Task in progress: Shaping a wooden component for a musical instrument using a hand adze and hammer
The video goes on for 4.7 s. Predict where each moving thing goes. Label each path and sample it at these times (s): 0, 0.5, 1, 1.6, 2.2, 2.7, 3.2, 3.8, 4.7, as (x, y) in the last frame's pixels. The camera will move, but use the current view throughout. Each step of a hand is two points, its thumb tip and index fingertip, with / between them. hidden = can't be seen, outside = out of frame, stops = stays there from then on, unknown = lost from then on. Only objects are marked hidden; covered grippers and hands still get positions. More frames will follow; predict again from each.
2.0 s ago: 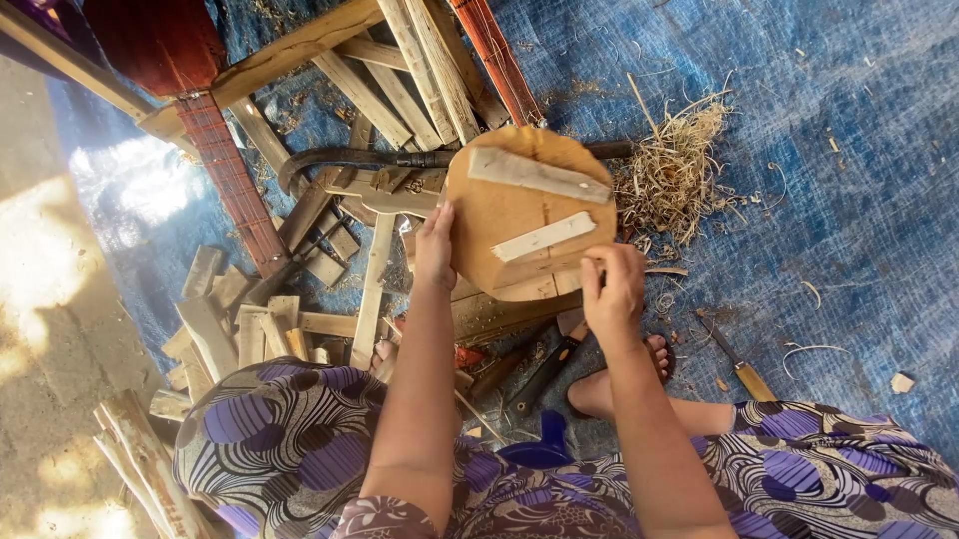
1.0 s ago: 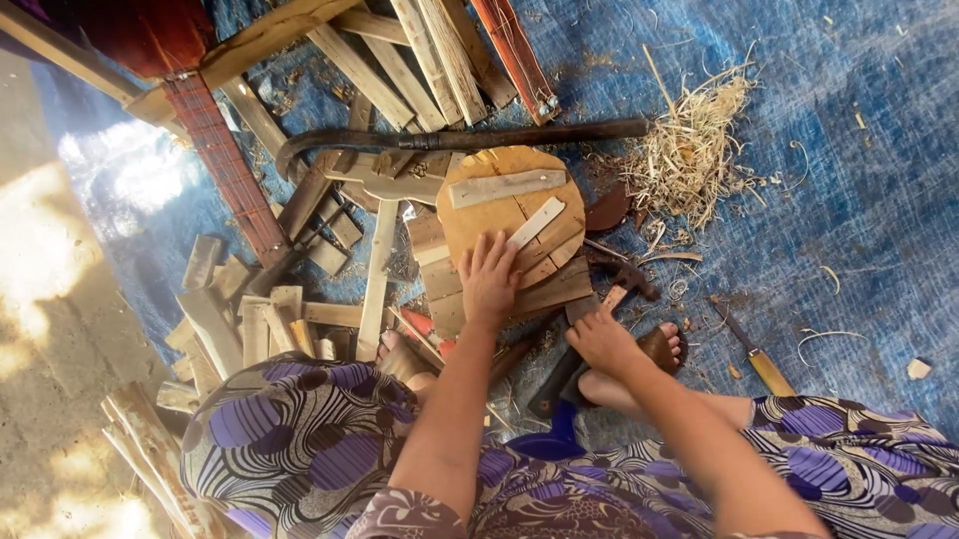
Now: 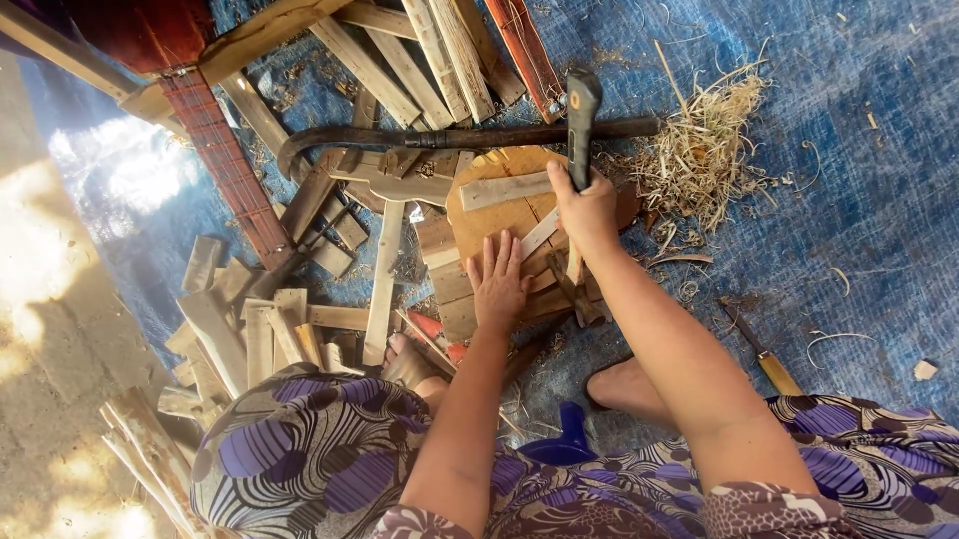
claw hammer with black grip: (578, 210) (576, 189) (582, 201) (583, 212) (581, 187) (578, 195) (569, 184) (568, 203) (524, 289)
right hand: (555, 164)/(558, 193) (556, 142)/(557, 173) (561, 170)/(560, 193) (556, 180)/(561, 212) (577, 135)/(566, 174) (554, 156)/(563, 185) (549, 143)/(551, 175) (540, 169)/(549, 197) (487, 298)/(503, 291)

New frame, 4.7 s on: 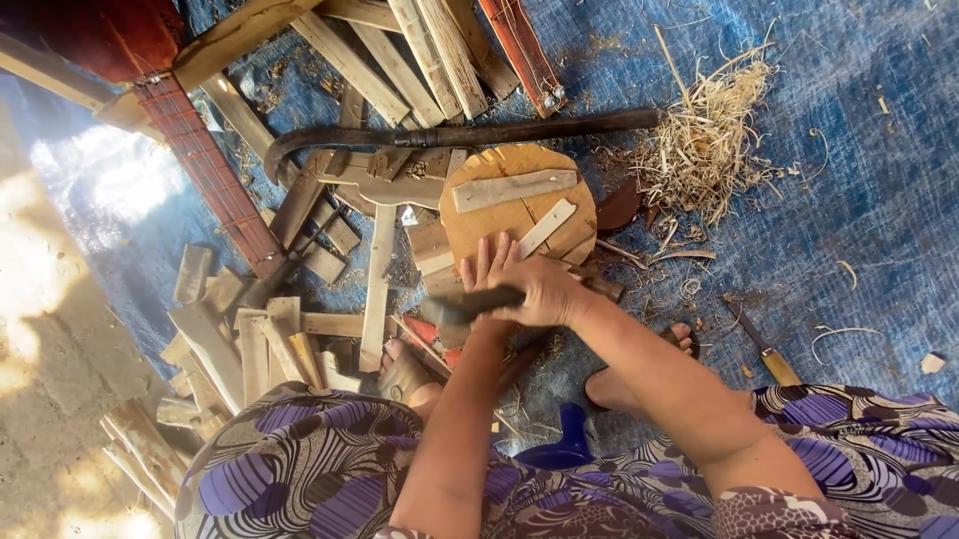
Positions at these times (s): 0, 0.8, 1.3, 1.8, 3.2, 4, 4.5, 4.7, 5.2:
round wooden disc with braces: (518, 214) (518, 214) (522, 219) (515, 215) (556, 247) (542, 253) (542, 249) (541, 247) (520, 241)
claw hammer with black grip: (524, 296) (596, 250) (597, 257) (605, 306) (801, 357) (768, 328) (775, 314) (765, 303) (780, 301)
short brown wooden strip: (562, 246) hidden hidden hidden (643, 223) (616, 240) (615, 244) (613, 266) (550, 234)
left hand: (524, 277)/(517, 241) (529, 282)/(518, 244) (524, 237)/(510, 218) (522, 235)/(504, 221) (596, 258)/(587, 258) (566, 272)/(565, 266) (566, 269)/(567, 271) (572, 281)/(560, 275) (537, 268)/(526, 253)
right hand: (486, 309)/(501, 302) (570, 224)/(572, 252) (574, 233)/(577, 265) (571, 288)/(579, 312) (778, 327)/(757, 352) (778, 291)/(749, 324) (789, 270)/(754, 315) (788, 257)/(759, 303) (840, 254)/(795, 289)

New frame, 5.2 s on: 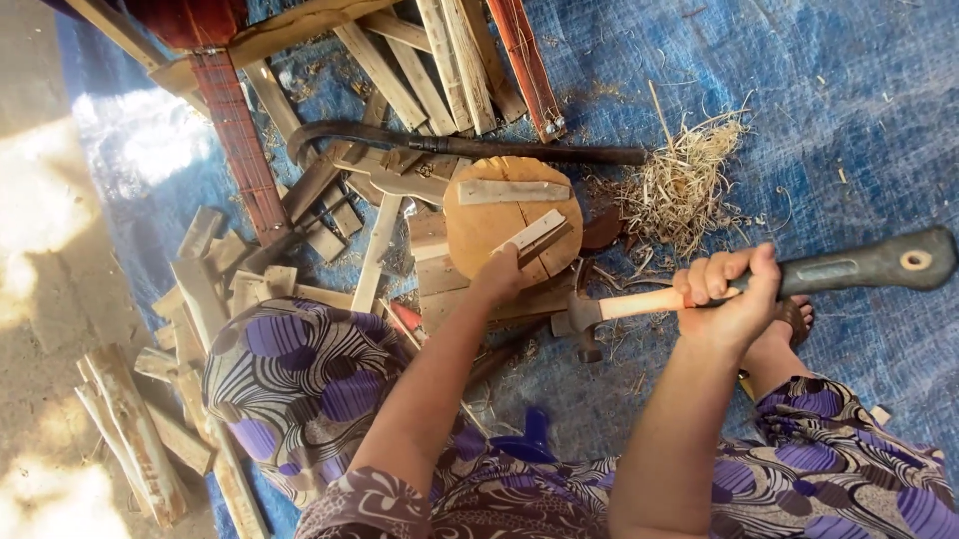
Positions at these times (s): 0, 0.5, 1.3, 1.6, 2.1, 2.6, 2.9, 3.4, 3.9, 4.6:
claw hammer with black grip: (727, 289) (722, 289) (719, 286) (720, 284) (716, 282) (701, 279) (697, 278) (671, 287) (593, 310) (593, 326)
short brown wooden strip: (539, 244) (541, 247) hidden hidden hidden hidden hidden (532, 266) stops
left hand: (524, 273)/(516, 259) (511, 266)/(511, 261) (545, 264)/(561, 254) (575, 265)/(586, 265) (569, 280)/(578, 279) (562, 266)/(568, 261) (539, 260)/(553, 252) (511, 200)/(521, 200) (317, 199)/(332, 195) (393, 260)/(384, 259)
right hand: (775, 250)/(739, 278) (785, 254)/(750, 278) (774, 253)/(742, 277) (774, 251)/(742, 276) (756, 247)/(727, 274) (727, 241)/(705, 273) (720, 242)/(700, 275) (670, 257)/(674, 264) (586, 321)/(607, 297) (603, 314)/(620, 284)

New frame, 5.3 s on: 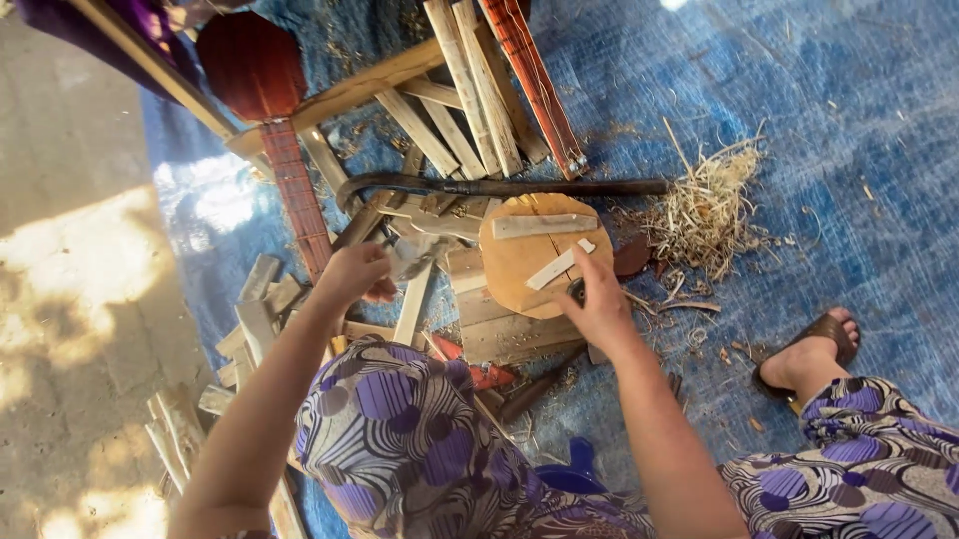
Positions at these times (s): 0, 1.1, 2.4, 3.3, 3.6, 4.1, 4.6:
small clear plastic bag of nails: (396, 260) (603, 291) (571, 289) (569, 296) (557, 296) hidden hidden
left hand: (385, 271)/(390, 268) (593, 275)/(582, 269) (557, 243)/(564, 249) (570, 253)/(576, 256) (565, 264)/(563, 254) (412, 238)/(409, 237) (451, 283)/(431, 267)
right hand: (558, 292)/(575, 244) (625, 257)/(611, 270) (594, 302)/(584, 269) (599, 273)/(588, 268) (591, 279)/(578, 271) (614, 274)/(611, 251) (585, 344)/(603, 327)

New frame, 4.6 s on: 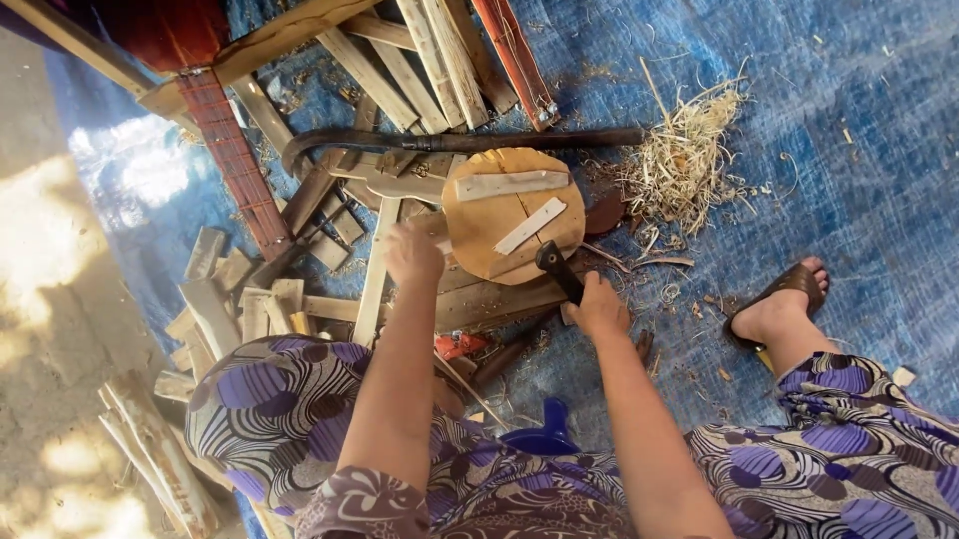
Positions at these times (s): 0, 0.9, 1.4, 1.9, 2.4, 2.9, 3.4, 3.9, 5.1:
round wooden disc with braces: (514, 216) (514, 216) (514, 216) (514, 216) (514, 216) (514, 216) (514, 216) (505, 215) (490, 163)
claw hammer with black grip: (586, 304) (660, 322) (633, 337) (624, 337) (612, 342) stops
short brown wooden strip: (524, 260) (527, 230) (533, 234) (541, 239) (549, 244) (543, 237) (545, 239) (541, 244) hidden
left hand: (428, 248)/(406, 231) (514, 253)/(504, 245) (518, 264)/(511, 255) (530, 272)/(519, 261) (535, 278)/(522, 266) (518, 263)/(511, 248) (523, 271)/(518, 250) (515, 287)/(507, 252) (473, 170)/(482, 163)
right hand: (570, 306)/(589, 287) (635, 319)/(649, 319) (619, 339)/(626, 329) (659, 321)/(648, 313) (626, 326)/(626, 318) (621, 326)/(624, 318) (619, 328)/(622, 321) (622, 327)/(620, 321) (630, 325)/(623, 321)

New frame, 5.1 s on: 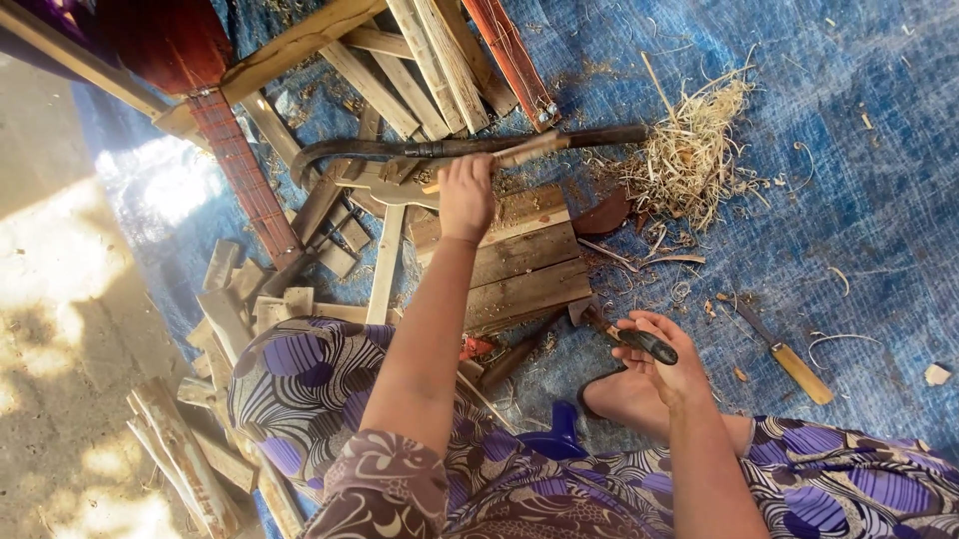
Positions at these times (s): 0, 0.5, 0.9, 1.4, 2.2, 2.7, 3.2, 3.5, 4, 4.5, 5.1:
round wooden disc with braces: (498, 160) (543, 201) (546, 249) (534, 259) (553, 243) stops
claw hammer with black grip: (623, 335) (620, 336) (621, 336) (634, 333) (643, 307) (641, 304) (647, 295) (645, 292) (644, 293) (640, 294) (681, 295)
left hand: (480, 169)/(489, 162) (472, 194)/(477, 188) (490, 243)/(488, 243) (482, 254)/(476, 253) (560, 261)/(544, 231) (563, 262)/(545, 228) (567, 264)/(549, 228) (569, 264)/(549, 230) (570, 265)/(551, 230) (571, 265)/(551, 230) (557, 264)/(543, 232)
right hand: (643, 318)/(636, 314) (635, 319)/(630, 314) (634, 318)/(627, 313) (604, 328)/(618, 318) (621, 302)/(625, 302) (625, 303)/(624, 305) (627, 293)/(624, 301) (624, 296)/(623, 302) (625, 296)/(623, 305) (621, 297)/(621, 307) (664, 284)/(655, 287)

